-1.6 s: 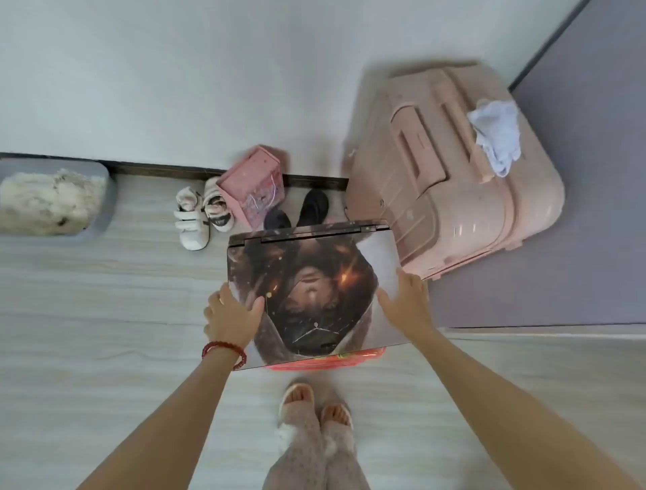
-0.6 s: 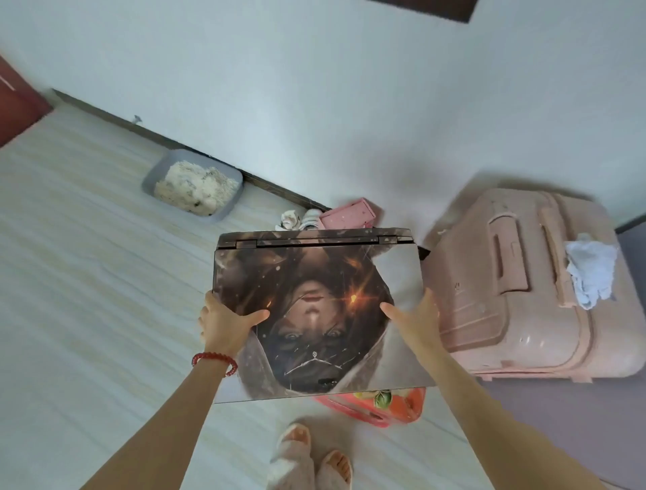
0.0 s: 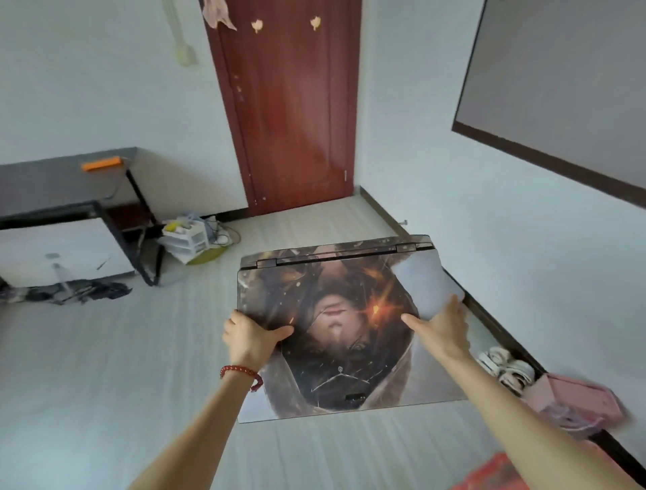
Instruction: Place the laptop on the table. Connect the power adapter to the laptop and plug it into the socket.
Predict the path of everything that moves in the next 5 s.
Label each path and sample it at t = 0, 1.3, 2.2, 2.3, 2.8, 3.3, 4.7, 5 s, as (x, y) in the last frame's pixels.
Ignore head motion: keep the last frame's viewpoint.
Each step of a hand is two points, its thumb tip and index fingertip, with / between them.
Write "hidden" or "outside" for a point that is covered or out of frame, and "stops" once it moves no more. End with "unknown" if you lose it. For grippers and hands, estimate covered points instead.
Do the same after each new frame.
laptop with hooded portrait skin: (343, 323) outside outside outside outside outside outside outside
left hand: (292, 324)/(245, 316) outside outside outside outside outside outside outside
right hand: (400, 314)/(449, 296) outside outside outside outside/(2, 174) outside/(18, 174) outside outside

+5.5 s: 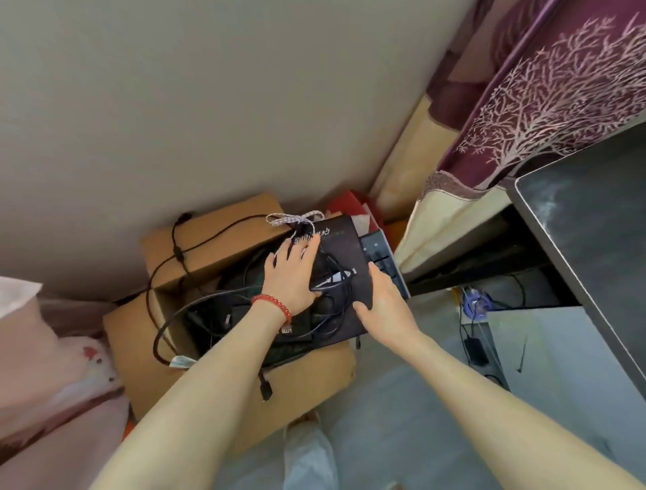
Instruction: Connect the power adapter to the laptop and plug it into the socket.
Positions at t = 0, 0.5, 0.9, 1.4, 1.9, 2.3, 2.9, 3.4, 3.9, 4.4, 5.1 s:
black power adapter with cables: (298, 315) (265, 357) hidden hidden hidden hidden outside outside outside outside hidden
left hand: (319, 288)/(312, 235) (308, 283)/(305, 298) unknown
right hand: (352, 299)/(367, 257) (307, 310)/(322, 243) outside unknown

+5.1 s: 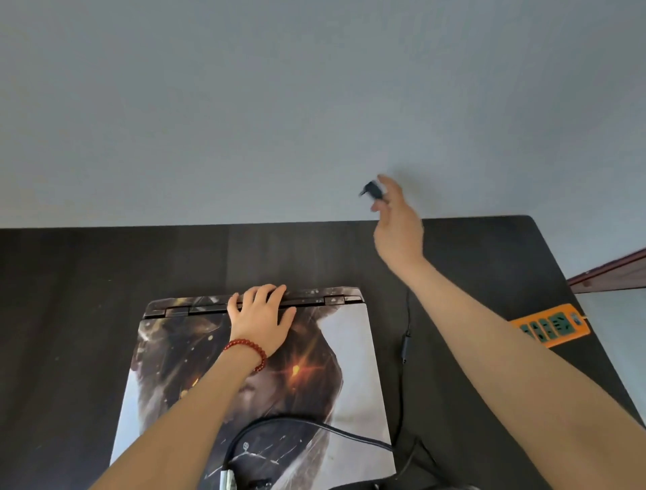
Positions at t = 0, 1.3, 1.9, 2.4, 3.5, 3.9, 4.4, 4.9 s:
left hand: (291, 304)/(282, 283) (293, 291)/(294, 294) (284, 292)/(283, 295) (278, 294)/(277, 297) (280, 295)/(273, 282) (267, 424)/(265, 408) outside outside
right hand: (387, 204)/(379, 177) (327, 265)/(322, 252) (308, 275)/(297, 269) (304, 277)/(288, 272) (313, 289)/(297, 268) (401, 419)/(382, 390) outside outside

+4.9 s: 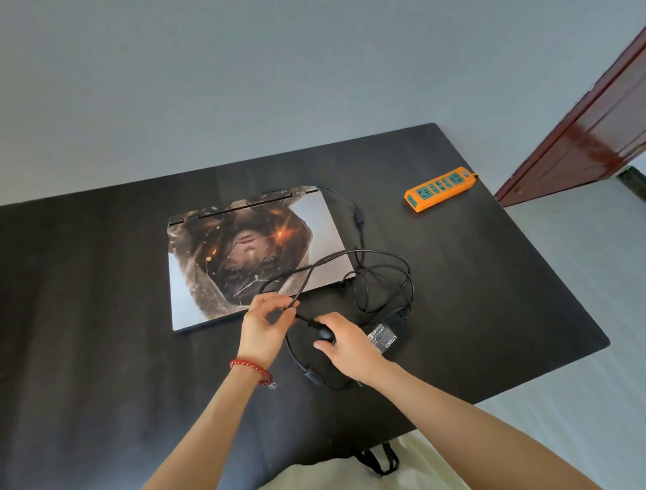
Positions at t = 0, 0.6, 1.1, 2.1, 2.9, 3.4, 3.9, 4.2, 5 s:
black power adapter with cables: (384, 336) (369, 351) (371, 353) (411, 287) hidden hidden (384, 301) (380, 305) (384, 327)
left hand: (291, 308)/(298, 303) (258, 284)/(271, 289) (297, 276)/(289, 267) (402, 157)/(403, 154) (365, 176)/(366, 170) (351, 186)/(353, 182) (353, 185)/(354, 181) (351, 188)/(354, 184) (336, 259)/(321, 243)
right hand: (315, 340)/(314, 320) (385, 288)/(382, 271) (436, 249)/(434, 250) (473, 178)/(466, 179) (435, 169)/(434, 168) (426, 188)/(422, 182) (425, 188)/(425, 186) (423, 187)/(423, 186) (420, 220)/(417, 199)

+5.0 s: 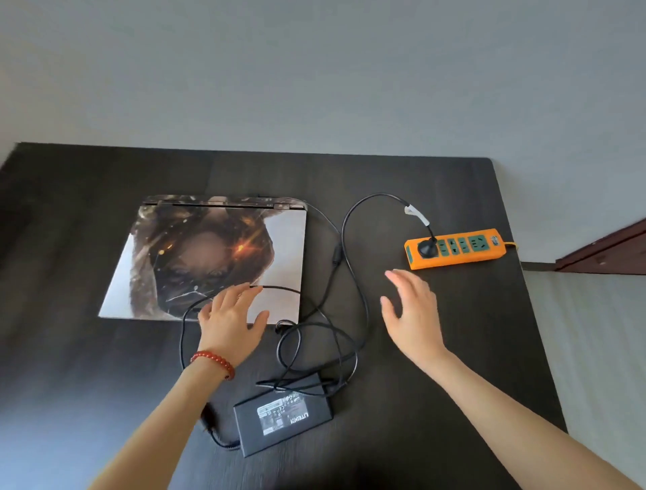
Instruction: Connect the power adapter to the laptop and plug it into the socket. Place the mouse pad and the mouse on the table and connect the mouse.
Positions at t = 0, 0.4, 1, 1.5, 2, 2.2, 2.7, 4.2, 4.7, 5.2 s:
black power adapter with cables: (283, 413) (265, 429) (295, 326) (354, 171) (342, 196) (337, 190) stops
left hand: (264, 310)/(259, 286) (196, 337)/(189, 318) (198, 248)/(207, 244) (291, 153)/(280, 129) (315, 160)/(297, 125) (316, 163)/(305, 127) (315, 188)/(307, 158) outside outside outside
right hand: (382, 297)/(390, 269) (297, 448)/(245, 399) (317, 357)/(285, 311) (365, 186)/(349, 152) (360, 205)/(341, 175) (350, 178)/(339, 158) (370, 171)/(381, 146) outside outside outside

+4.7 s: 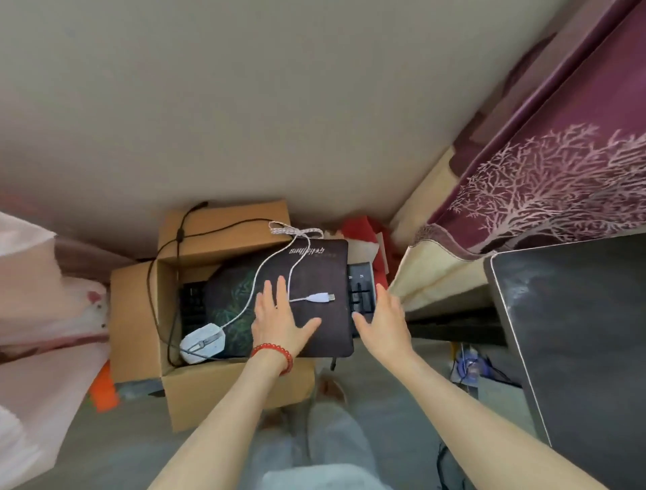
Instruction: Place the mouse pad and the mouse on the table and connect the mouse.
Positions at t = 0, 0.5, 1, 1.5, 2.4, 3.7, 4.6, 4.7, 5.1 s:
white wired mouse: (203, 343) (203, 343) (212, 340) (215, 346) (262, 299) outside hidden outside outside
black mouse pad with green print: (283, 299) (283, 299) (283, 299) (283, 299) (282, 297) outside outside outside outside
black keyboard: (358, 295) (358, 295) (358, 295) (358, 295) (360, 308) outside outside outside outside
left hand: (316, 314)/(276, 274) (293, 293)/(273, 268) (220, 326)/(221, 313) (230, 348)/(220, 331) (245, 274)/(250, 278) outside unknown
right hand: (355, 309)/(378, 280) (338, 300)/(375, 260) (339, 292)/(365, 261) (302, 311)/(302, 275) (311, 279)/(327, 248) unknown

